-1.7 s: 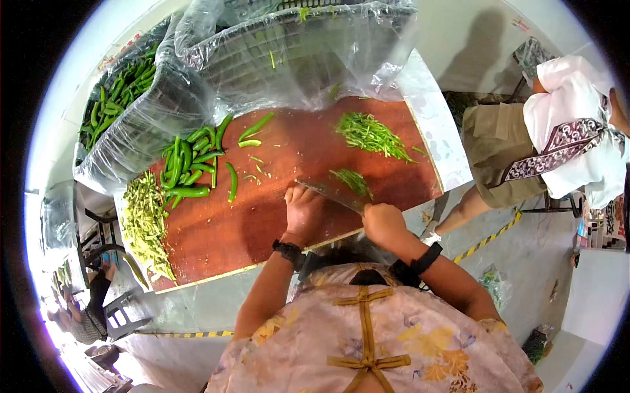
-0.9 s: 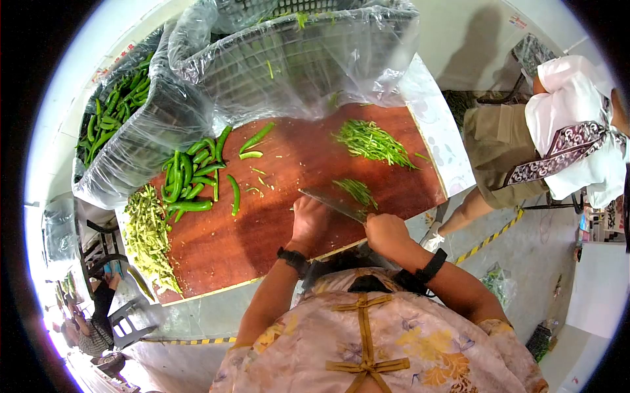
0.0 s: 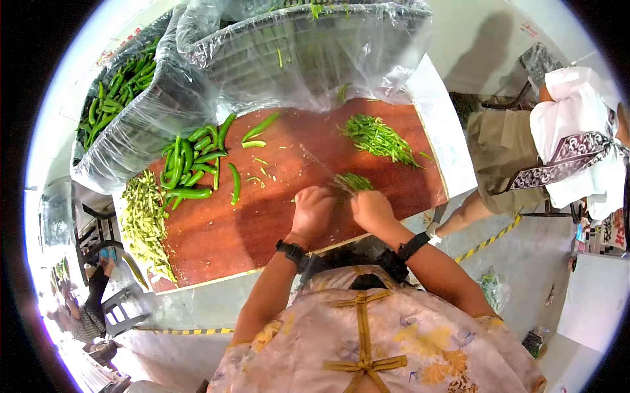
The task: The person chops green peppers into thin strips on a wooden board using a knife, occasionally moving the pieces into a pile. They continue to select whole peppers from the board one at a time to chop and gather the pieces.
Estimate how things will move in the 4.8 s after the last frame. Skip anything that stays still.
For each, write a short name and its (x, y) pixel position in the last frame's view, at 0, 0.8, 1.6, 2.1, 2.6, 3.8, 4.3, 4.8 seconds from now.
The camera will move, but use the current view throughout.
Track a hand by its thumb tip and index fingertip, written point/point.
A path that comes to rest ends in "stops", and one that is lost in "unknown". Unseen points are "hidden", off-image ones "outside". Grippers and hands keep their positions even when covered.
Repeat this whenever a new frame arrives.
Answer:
kitchen cleaver: (329, 173) (326, 193) (336, 202) (316, 191) (348, 193) (354, 195) (354, 199) (353, 200)
left hand: (331, 205)/(334, 200) (332, 207)/(336, 200) (329, 203)/(329, 200) (325, 208)/(330, 199) (329, 204)/(333, 201) (345, 204)/(348, 200) stops
right hand: (352, 199)/(359, 204) (356, 216)/(360, 219) (372, 230)/(375, 231) (352, 216)/(354, 218) (376, 216)/(384, 218) (379, 216)/(386, 217) (375, 222)/(383, 222) (376, 225)/(384, 226)

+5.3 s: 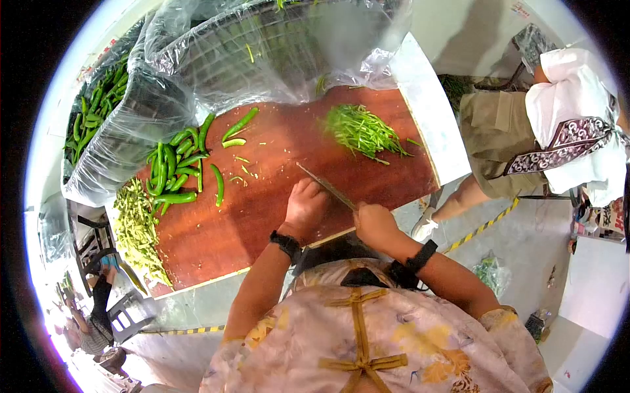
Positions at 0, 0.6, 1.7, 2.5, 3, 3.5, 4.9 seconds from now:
kitchen cleaver: (330, 188) (333, 187) (334, 193) (325, 188) (329, 195) (332, 194) (310, 172)
right hand: (356, 215)/(363, 215) (362, 219)/(366, 219) (364, 217)/(370, 218) (353, 210)/(361, 211) (362, 218)/(367, 219) (361, 218)/(368, 220) (339, 200)/(343, 203)

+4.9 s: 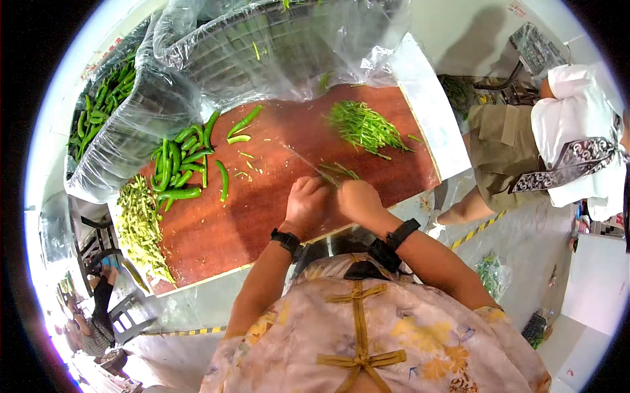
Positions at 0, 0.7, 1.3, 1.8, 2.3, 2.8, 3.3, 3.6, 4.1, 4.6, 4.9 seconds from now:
kitchen cleaver: (314, 167) (330, 185) (320, 173) (319, 179) (325, 180) (318, 174) (326, 179) (328, 185) (306, 168) (324, 185) (309, 177)
right hand: (343, 194)/(347, 197) (359, 209)/(367, 214) (347, 195)/(356, 200) (346, 204)/(355, 209) (351, 204)/(361, 207) (342, 199)/(353, 203) (354, 203)/(363, 205) (356, 210)/(365, 213) (333, 191)/(341, 195) (354, 206)/(364, 212) (338, 196)/(347, 202)

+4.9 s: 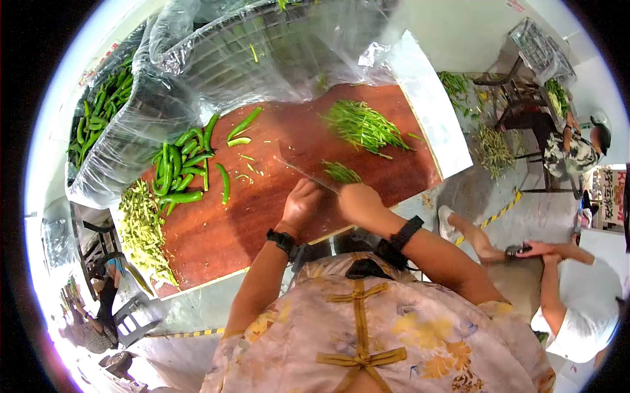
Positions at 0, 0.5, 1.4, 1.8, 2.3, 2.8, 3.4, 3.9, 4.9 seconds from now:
kitchen cleaver: (310, 178) (332, 171) (320, 189) (305, 184) (299, 163) (325, 184) (322, 192) (296, 178) (299, 175)
right hand: (339, 197)/(348, 202) (358, 194)/(368, 198) (345, 211)/(356, 215) (335, 206)/(344, 209) (319, 185)/(329, 188) (351, 209)/(360, 211) (350, 215)/(358, 217) (331, 204)/(335, 203) (325, 200)/(335, 204)

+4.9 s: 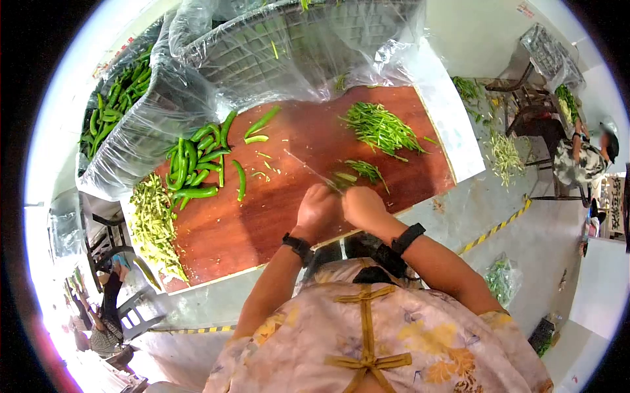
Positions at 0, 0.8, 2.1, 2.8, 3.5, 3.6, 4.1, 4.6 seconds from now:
kitchen cleaver: (316, 174) (383, 203) (353, 193) (351, 197) (323, 181) (322, 175) (390, 217) (369, 186)
green pepper piece: hidden hidden hidden hidden hidden hidden (340, 168) (307, 162)
left hand: (339, 206)/(339, 200) (343, 184)/(347, 175) (344, 212)/(345, 196) (345, 208)/(348, 198) (344, 211)/(343, 205) (345, 211)/(344, 204) (338, 167)/(342, 162) (311, 161)/(315, 154)
right hand: (342, 200)/(351, 204) (404, 229)/(409, 227) (382, 214)/(391, 214) (379, 221)/(388, 222) (352, 204)/(362, 209) (348, 198)/(358, 203) (404, 225)/(409, 226) (385, 210)/(395, 212)

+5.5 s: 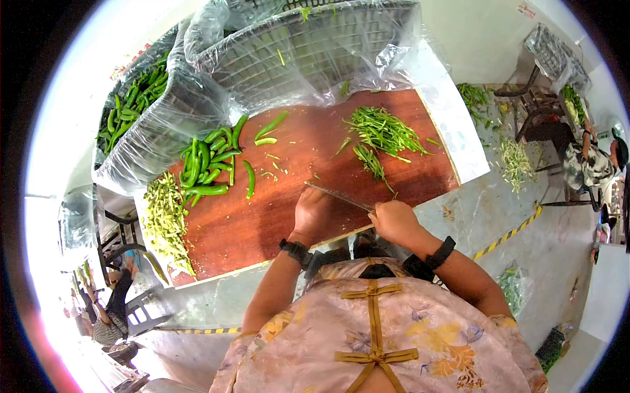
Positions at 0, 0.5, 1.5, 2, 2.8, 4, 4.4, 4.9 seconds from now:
kitchen cleaver: (342, 197) (343, 191) (332, 194) (318, 188) (353, 168) (394, 154) (382, 187) (381, 182)
curved whole green pepper: (251, 179) (251, 179) (251, 179) (251, 179) (251, 179) (251, 179) (256, 176) (345, 196)
left hand: (331, 201)/(333, 196) (331, 202)/(331, 196) (325, 202)/(328, 197) (329, 201)/(332, 196) (297, 203)/(299, 195) (291, 199)/(292, 191) (273, 181)/(268, 170) (335, 188)/(335, 186)
right hand: (370, 215)/(381, 216) (368, 211)/(381, 214) (361, 213)/(371, 216) (351, 210)/(356, 212) (378, 188)/(384, 178) (401, 169)/(408, 166) (400, 208)/(404, 202) (400, 205)/(403, 201)

